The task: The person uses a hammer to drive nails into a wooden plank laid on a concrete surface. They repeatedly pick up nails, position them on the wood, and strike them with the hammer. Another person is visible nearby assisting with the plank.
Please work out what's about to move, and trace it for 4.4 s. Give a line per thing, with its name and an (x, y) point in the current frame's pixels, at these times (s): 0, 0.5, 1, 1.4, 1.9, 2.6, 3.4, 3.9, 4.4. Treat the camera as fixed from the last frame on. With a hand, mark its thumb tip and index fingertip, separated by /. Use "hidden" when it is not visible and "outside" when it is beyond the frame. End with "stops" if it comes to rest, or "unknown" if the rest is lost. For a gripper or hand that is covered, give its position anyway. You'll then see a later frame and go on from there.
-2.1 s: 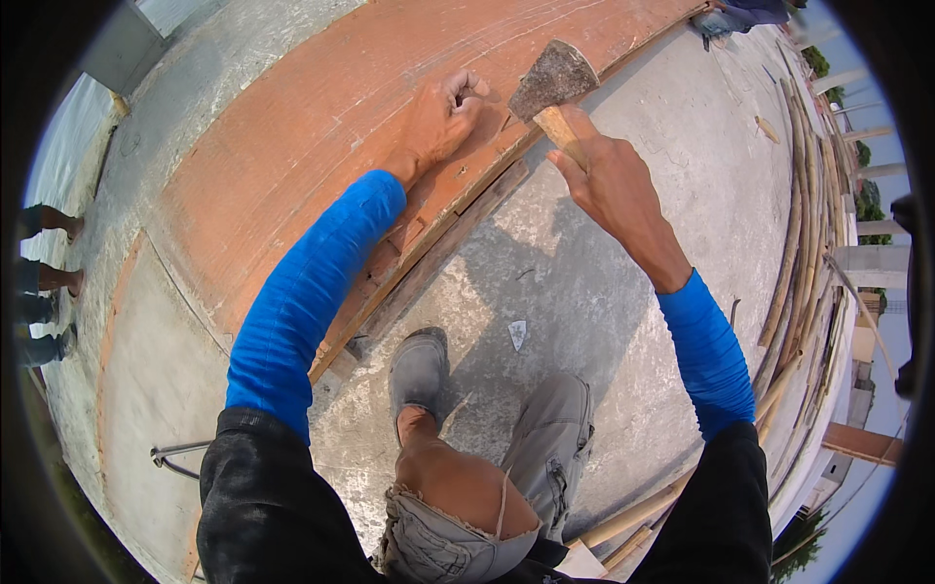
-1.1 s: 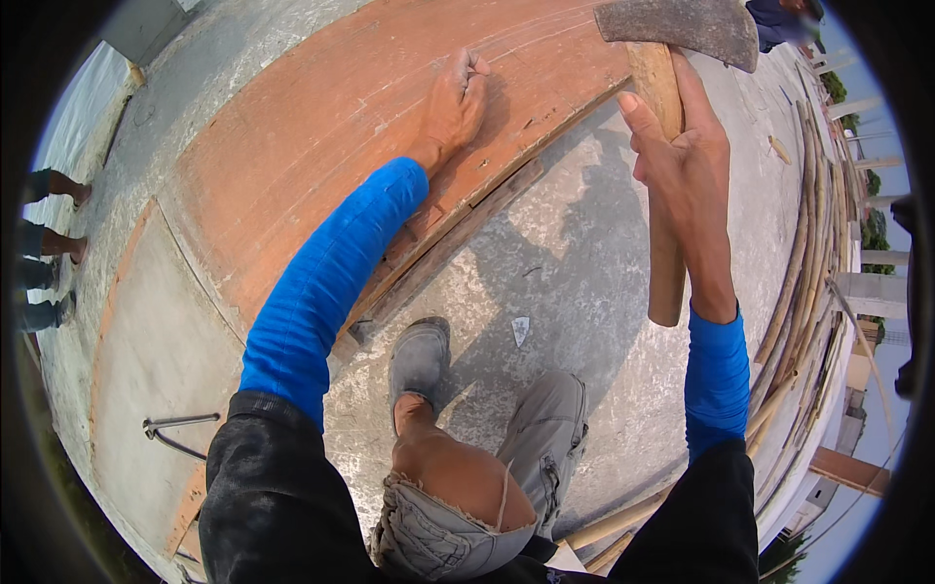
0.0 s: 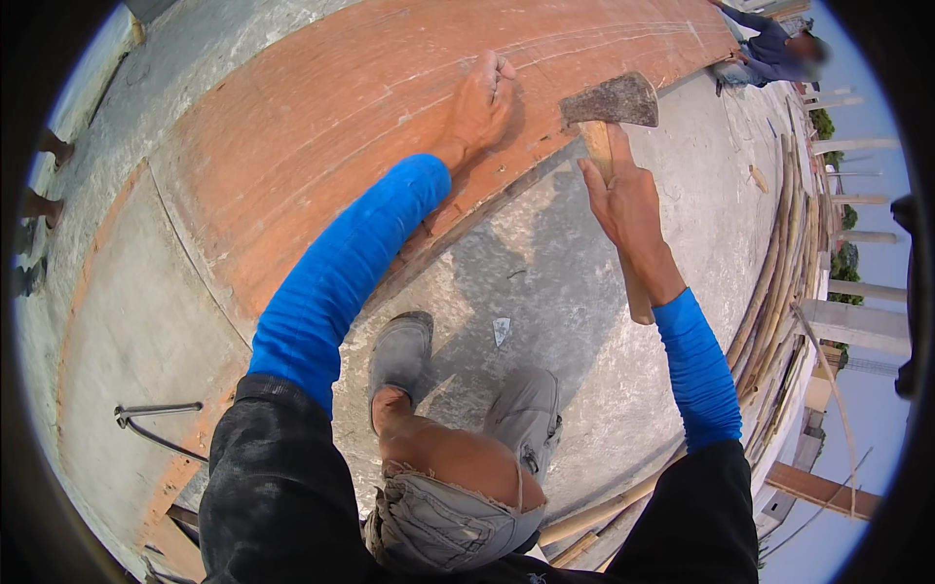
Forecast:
wooden-handled hatchet hammer: (600, 152) (608, 95) (581, 156) (589, 155) (605, 166) (577, 326) (576, 374) (516, 402) (649, 338)
left hand: (506, 78)/(506, 72) (498, 72)/(498, 67) (496, 67)/(496, 62) (498, 69)/(496, 62) (495, 71)/(497, 68) (491, 68)/(494, 65) (501, 106)/(500, 104) (506, 144)/(506, 142) (569, 115)/(570, 128)
right hand: (596, 153)/(617, 109) (597, 116)/(610, 88) (585, 166)/(595, 147) (585, 176)/(594, 161) (586, 172)/(601, 152) (564, 306)/(566, 306) (565, 371)/(571, 372) (504, 398)/(500, 407) (642, 327)/(639, 351)

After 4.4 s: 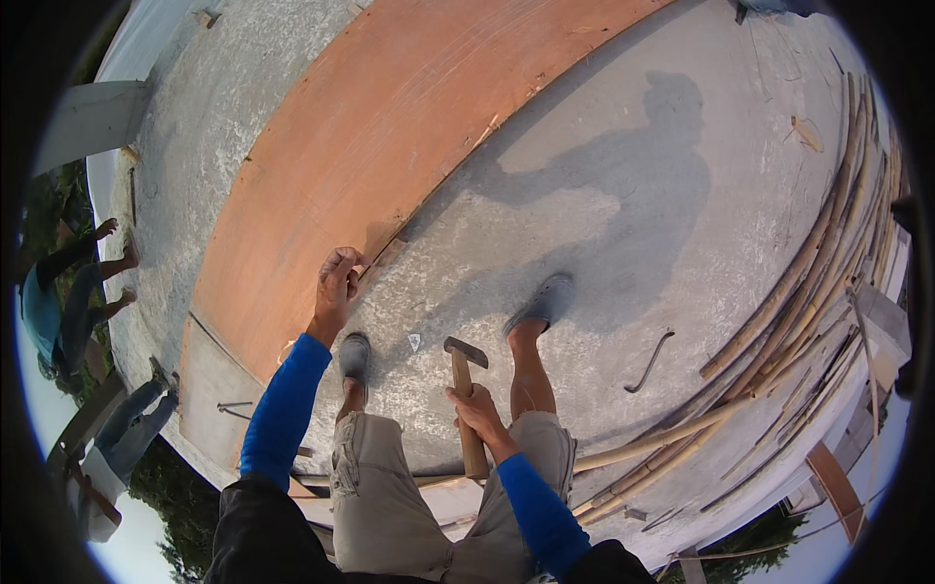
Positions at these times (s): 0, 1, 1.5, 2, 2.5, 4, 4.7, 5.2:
wooden-handled hatchet hammer: (465, 391) (542, 273) (577, 273) (588, 227) (517, 146) (522, 152) (501, 180) (526, 162)
left hand: (352, 252)/(357, 260) (429, 169)/(438, 169) (445, 147)/(444, 144) (445, 156)/(441, 152) (455, 161)/(452, 152) (404, 151)/(413, 149) (408, 150)/(414, 149) (390, 165)/(388, 164)
right hand: (446, 387)/(456, 397) (531, 285)/(539, 298) (563, 281)/(573, 289) (579, 249)/(588, 252) (508, 188)/(520, 168) (520, 188)/(528, 175) (518, 200)/(523, 189) (532, 185)/(540, 179)

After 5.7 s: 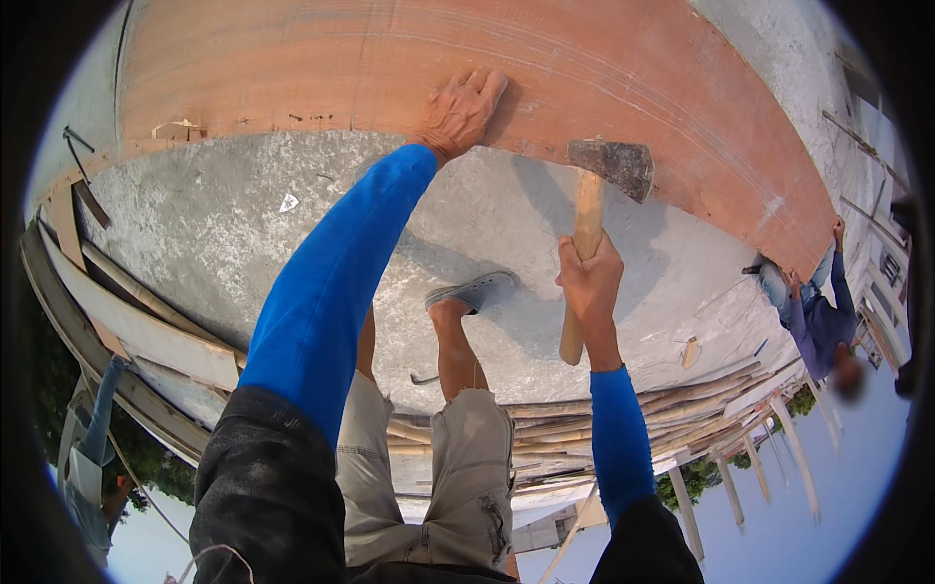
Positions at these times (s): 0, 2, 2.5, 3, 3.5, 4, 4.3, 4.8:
wooden-handled hatchet hammer: (590, 216) (587, 220) (587, 285) (617, 329) (576, 337) (584, 334) (580, 332) (667, 299)
small metal nail: hidden hidden hidden (619, 191) (624, 242) (672, 194) (677, 179) (682, 190)
left hand: (491, 94)/(495, 83) (481, 93)/(489, 76) (490, 90)/(488, 80) (620, 185)/(613, 183) (628, 241)/(618, 234) (674, 195)/(671, 190) (677, 183)/(674, 174) (680, 190)/(678, 183)
right hand: (565, 239)/(573, 244) (565, 246)/(578, 247) (570, 303)/(577, 309) (597, 335)/(596, 343) (564, 346)/(560, 351) (572, 340)/(567, 346) (569, 339)/(563, 345) (650, 305)/(645, 306)

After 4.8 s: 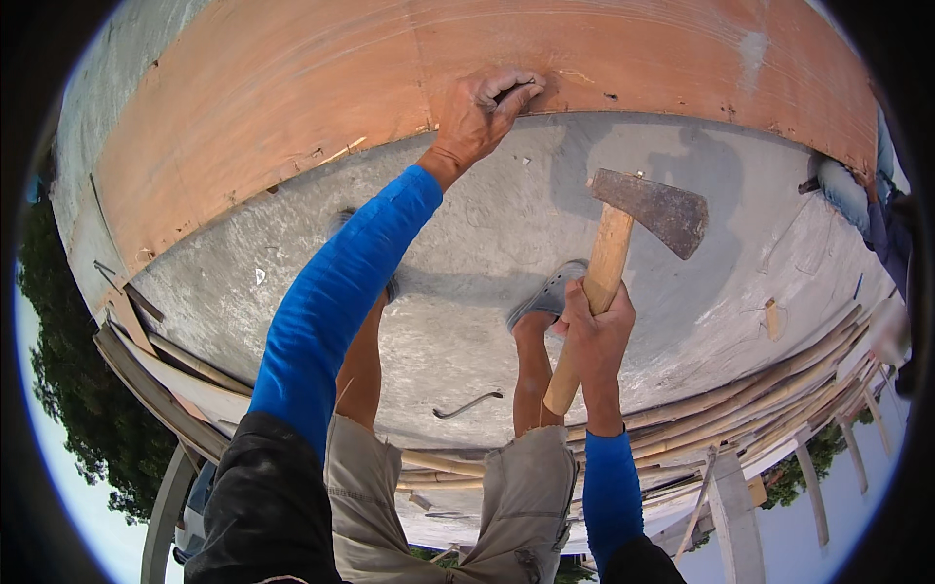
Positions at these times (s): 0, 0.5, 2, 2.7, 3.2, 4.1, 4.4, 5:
wooden-handled hatchet hammer: (608, 263) (610, 210) (627, 181) (626, 161) (596, 148) (608, 166) (600, 139) (621, 160)
small metal nail: (542, 88) (553, 102) (558, 104) (549, 100) hidden hidden hidden hidden
left hand: (535, 89)/(533, 82) (542, 108)/(548, 93) (548, 109)/(552, 95) (529, 113)/(543, 98) (505, 90)/(524, 66) (501, 85)/(509, 65) (507, 89)/(512, 68) (473, 85)/(455, 39)
right hand: (570, 282)/(574, 286) (575, 238)/(589, 241) (595, 212)/(614, 215) (589, 193)/(609, 190) (586, 187)/(602, 185) (586, 199)/(598, 202) (609, 164)/(623, 173) (602, 191)/(618, 182)

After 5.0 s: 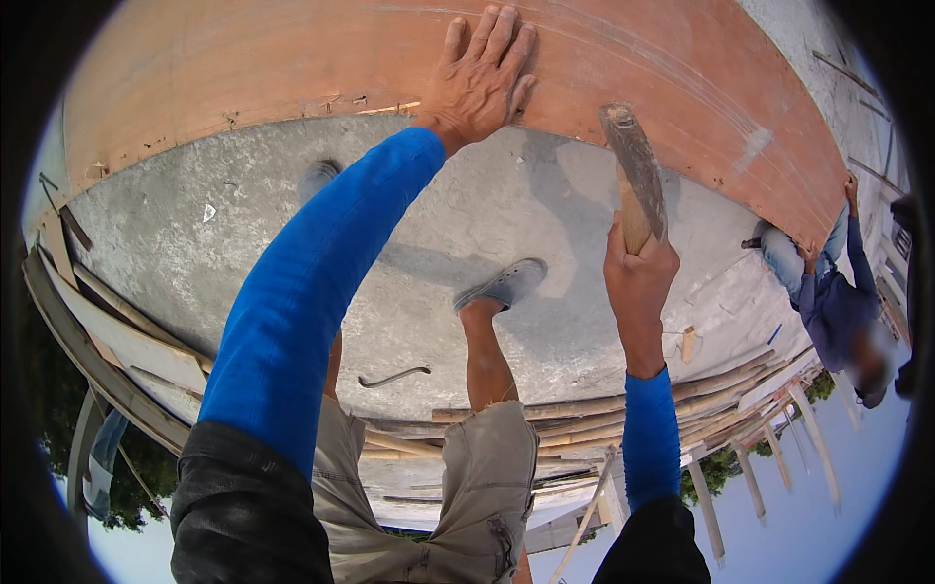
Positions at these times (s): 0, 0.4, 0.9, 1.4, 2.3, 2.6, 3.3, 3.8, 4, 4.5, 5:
wooden-handled hatchet hammer: (636, 201) (552, 210) (619, 194) (605, 211) (497, 437) (568, 400) (690, 356) (793, 274) (797, 266) (767, 294) (766, 292)
left hand: (525, 87)/(527, 39) (522, 76)/(524, 27) (520, 79)/(524, 29) (510, 79)/(516, 29) (423, 310)/(416, 275) (501, 402)/(487, 374) (664, 317)/(662, 299) (774, 221)/(786, 202) (776, 226)/(794, 202) (768, 221)/(791, 199) (766, 219)/(790, 198)
right hand: (612, 220)/(628, 218) (587, 230)/(603, 221) (596, 218)/(609, 219) (581, 226)/(588, 236) (484, 437)/(484, 442) (556, 414)/(556, 411) (683, 366)/(679, 370) (789, 277)/(783, 281) (792, 270)/(786, 273) (766, 297)/(759, 303) (765, 297)/(757, 301)

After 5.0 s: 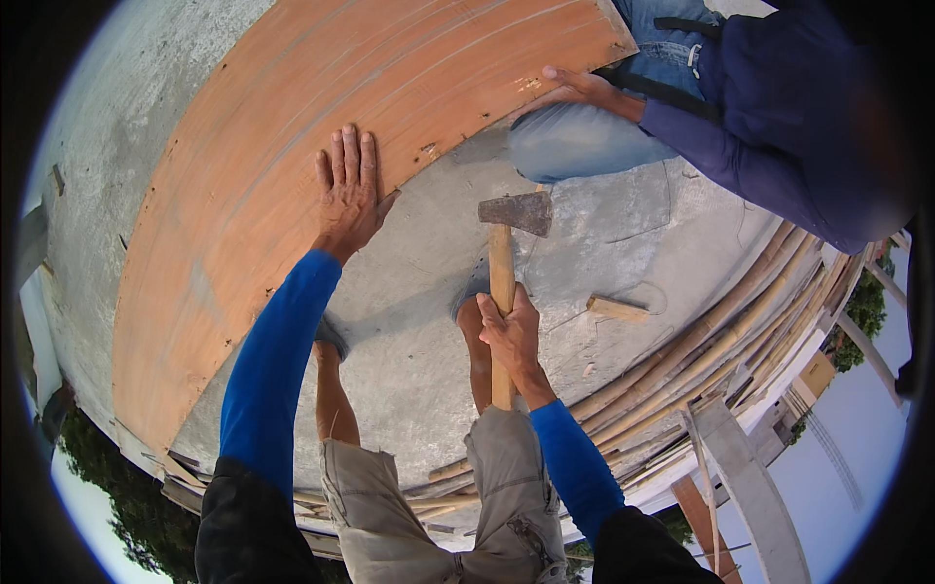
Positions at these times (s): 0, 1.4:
wooden-handled hatchet hammer: (503, 269) (476, 248)
left hand: (393, 190)/(367, 135) (411, 192)/(386, 141)
right hand: (479, 295)/(491, 299) (441, 274)/(455, 274)

